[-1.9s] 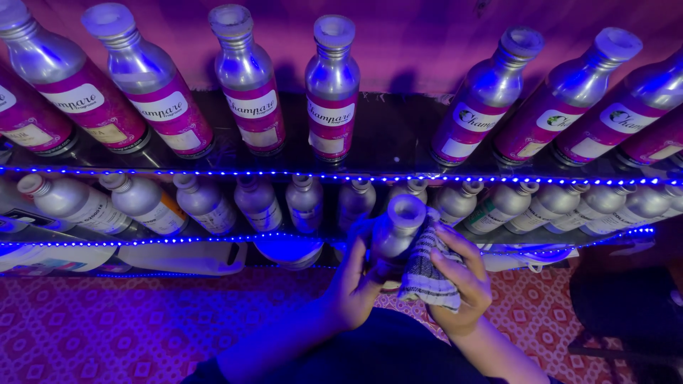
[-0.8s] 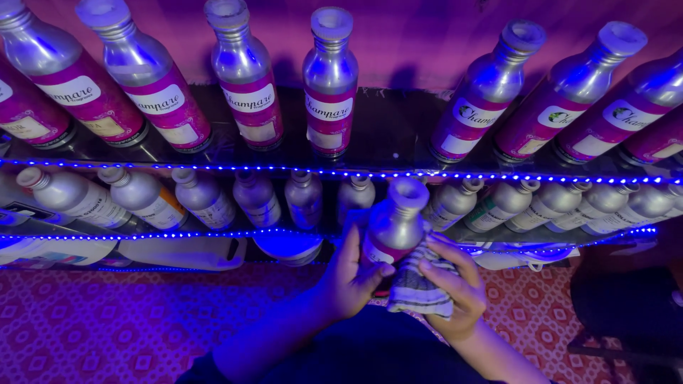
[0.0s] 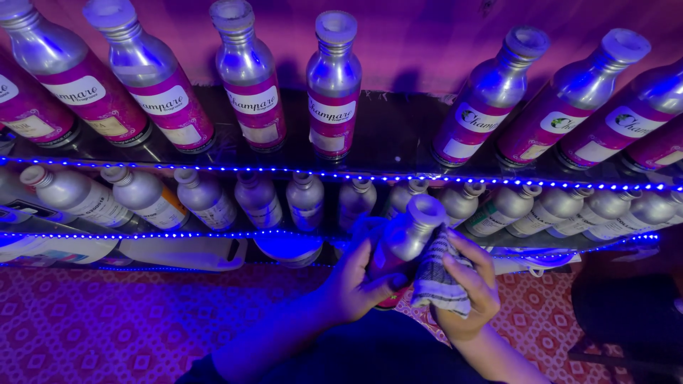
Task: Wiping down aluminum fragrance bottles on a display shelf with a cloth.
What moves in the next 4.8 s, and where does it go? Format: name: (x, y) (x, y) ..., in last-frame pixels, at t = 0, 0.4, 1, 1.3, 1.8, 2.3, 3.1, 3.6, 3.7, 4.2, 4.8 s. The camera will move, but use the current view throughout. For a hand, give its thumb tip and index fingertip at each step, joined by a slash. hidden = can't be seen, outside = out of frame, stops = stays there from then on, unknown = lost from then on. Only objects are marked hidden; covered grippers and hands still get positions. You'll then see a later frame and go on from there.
aluminum bottle with magenta label: (399, 247) (365, 221) (362, 221) (404, 251) (383, 233) (352, 230) (384, 228) (361, 217) (365, 221) (364, 222) (374, 225)
striped cloth: (441, 275) (397, 287) (395, 288) (447, 282) (409, 287) (396, 289) (407, 285) (397, 290) (397, 290) (400, 289) (405, 279)
left hand: (404, 282)/(402, 229) (359, 247)/(349, 196) (372, 249)/(345, 194) (399, 281)/(401, 232) (387, 277)/(373, 217) (347, 259)/(328, 197) (386, 260)/(365, 206) (338, 229)/(345, 189) (362, 249)/(345, 189) (355, 246)/(356, 202) (353, 235)/(367, 203)
right hand: (417, 280)/(444, 258) (389, 292)/(392, 268) (385, 293)/(389, 271) (420, 279)/(449, 262) (396, 296)/(404, 269) (389, 300)/(392, 273) (392, 295)/(404, 267) (385, 295)/(391, 272) (385, 299)/(391, 273) (387, 295)/(393, 269) (392, 296)/(400, 265)

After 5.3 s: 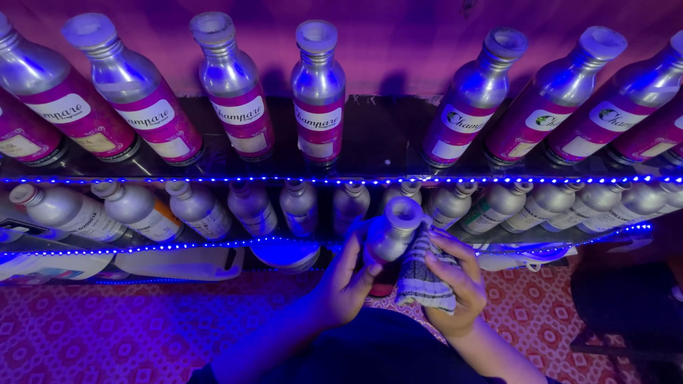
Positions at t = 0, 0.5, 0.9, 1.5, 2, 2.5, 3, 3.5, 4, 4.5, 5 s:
aluminum bottle with magenta label: (387, 245) (387, 243) (369, 229) (386, 260) (379, 241) (355, 234) (383, 245) (392, 260) (356, 242) (383, 248) (390, 279)
striped cloth: (426, 274) (421, 280) (403, 283) (424, 275) (408, 279) (389, 292) (416, 278) (432, 284) (391, 300) (417, 284) (442, 294)
left hand: (380, 268)/(378, 222) (391, 272)/(383, 222) (357, 253)/(363, 209) (390, 288)/(394, 241) (384, 273)/(365, 212) (345, 257)/(342, 204) (379, 267)/(376, 222) (405, 307)/(397, 232) (369, 272)/(352, 215) (383, 274)/(375, 221) (391, 310)/(394, 239)
right hand: (404, 288)/(425, 258) (401, 288)/(418, 264) (392, 292)/(397, 270) (403, 283)/(419, 258) (396, 286)/(403, 262) (379, 302)/(381, 277) (398, 294)/(414, 263) (403, 290)/(432, 264) (381, 308)/(384, 284) (399, 300)/(414, 271) (417, 290)/(430, 264)

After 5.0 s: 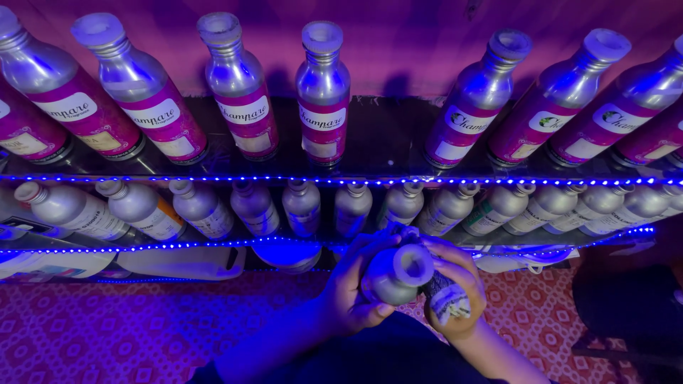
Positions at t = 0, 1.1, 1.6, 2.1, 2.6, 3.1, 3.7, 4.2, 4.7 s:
aluminum bottle with magenta label: (393, 277) (375, 314) (384, 250) (371, 245) (368, 282) (387, 149) (411, 103) (415, 113) (415, 113)
striped cloth: (444, 292) (400, 256) (430, 275) (411, 266) (411, 252) (413, 260) (420, 254) (420, 261) (432, 262)
left hand: (394, 309)/(397, 238) (377, 305)/(370, 288) (406, 281)/(380, 222) (390, 265)/(365, 214) (396, 307)/(349, 256) (406, 183)/(372, 117) (430, 130)/(380, 68) (447, 237)/(420, 167) (428, 284)/(418, 201)
right hand: (419, 289)/(432, 263) (397, 263)/(392, 245) (411, 276)/(422, 248) (392, 274)/(401, 241) (409, 254)/(400, 234) (436, 253)/(444, 227) (440, 249)/(441, 227) (439, 250)/(437, 232) (447, 262)/(447, 243)

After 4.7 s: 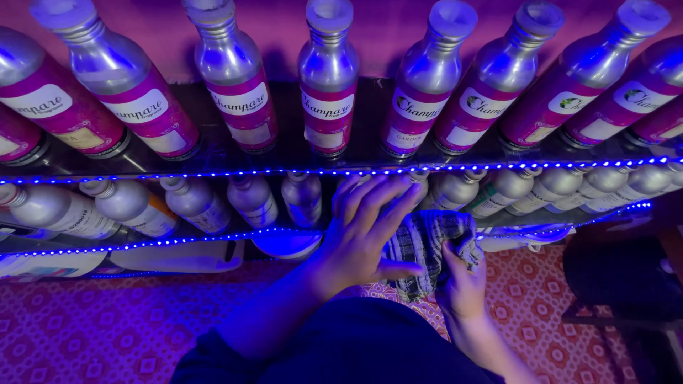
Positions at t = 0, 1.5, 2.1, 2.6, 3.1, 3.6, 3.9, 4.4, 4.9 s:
aluminum bottle with magenta label: (491, 90) (491, 90) (491, 90) (436, 194) (461, 230) (478, 239) (461, 250) (403, 220) (406, 235)
striped cloth: (429, 247) (447, 246) (456, 246) (487, 224) (477, 268) (487, 282) (480, 288) (450, 252) (440, 260)
left hand: (430, 272)/(418, 188) (402, 157)/(379, 116) (367, 71)/(312, 19) (441, 206)/(432, 230) (382, 224)/(430, 172) (371, 211)/(449, 209) (408, 245)/(400, 245) (408, 247)/(402, 209) (409, 271)/(397, 210)
right hand: (445, 248)/(444, 228) (472, 254)/(482, 238) (479, 247)/(482, 235) (500, 241)/(517, 224) (427, 263)/(497, 230) (439, 275)/(508, 245) (428, 285)/(489, 245) (439, 257)/(452, 222) (421, 266)/(440, 242)

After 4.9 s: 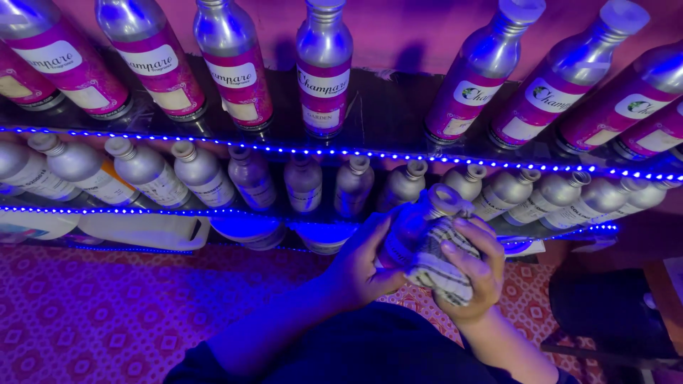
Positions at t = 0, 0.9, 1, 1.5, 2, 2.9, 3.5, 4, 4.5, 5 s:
aluminum bottle with magenta label: (411, 235) (401, 248) (395, 238) (410, 236) (408, 219) (404, 229) (390, 239) (356, 214) (386, 252) (387, 222)
striped cloth: (443, 265) (457, 253) (439, 257) (467, 223) (456, 228) (447, 246) (430, 257) (401, 269) (427, 254) (420, 256)
left hand: (410, 273)/(404, 210) (414, 289)/(401, 220) (407, 275)/(393, 217) (415, 273)/(404, 220) (405, 251)/(394, 203) (406, 269)/(394, 216) (401, 260)/(403, 199) (348, 219)/(334, 172) (369, 243)/(395, 185) (379, 230)/(369, 189)
right hand: (423, 269)/(444, 246) (437, 252)/(440, 232) (418, 256)/(434, 232) (451, 229)/(457, 211) (436, 229)/(459, 222) (428, 245)/(446, 224) (407, 271)/(432, 245) (399, 278)/(395, 265) (406, 259)/(409, 234) (402, 271)/(418, 241)

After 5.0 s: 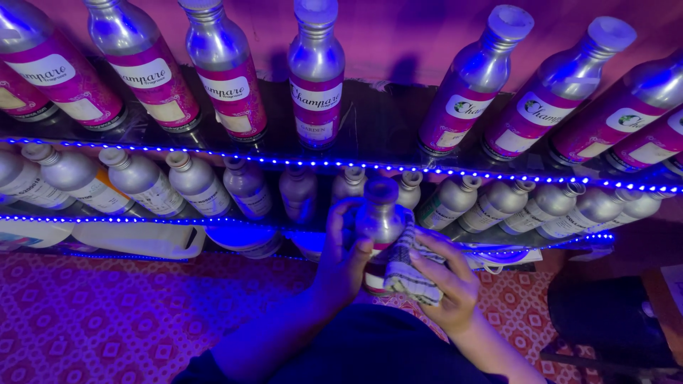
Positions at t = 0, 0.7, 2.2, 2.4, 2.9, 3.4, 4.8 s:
aluminum bottle with magenta label: (379, 235) (375, 230) (386, 233) (358, 216) (372, 230) (386, 233) (384, 224)
striped cloth: (412, 269) (406, 271) (419, 263) (390, 275) (407, 267) (419, 258) (416, 267)
left hand: (370, 243)/(360, 201) (375, 248)/(363, 208) (372, 245)/(377, 205) (334, 223)/(344, 182) (377, 254)/(369, 210) (382, 252)/(385, 212) (381, 255)/(378, 211)
right hand: (394, 284)/(410, 254) (393, 285)/(403, 258) (397, 282)/(419, 248) (393, 287)/(386, 266) (393, 287)/(406, 255) (406, 265)/(424, 241) (395, 279)/(415, 253)

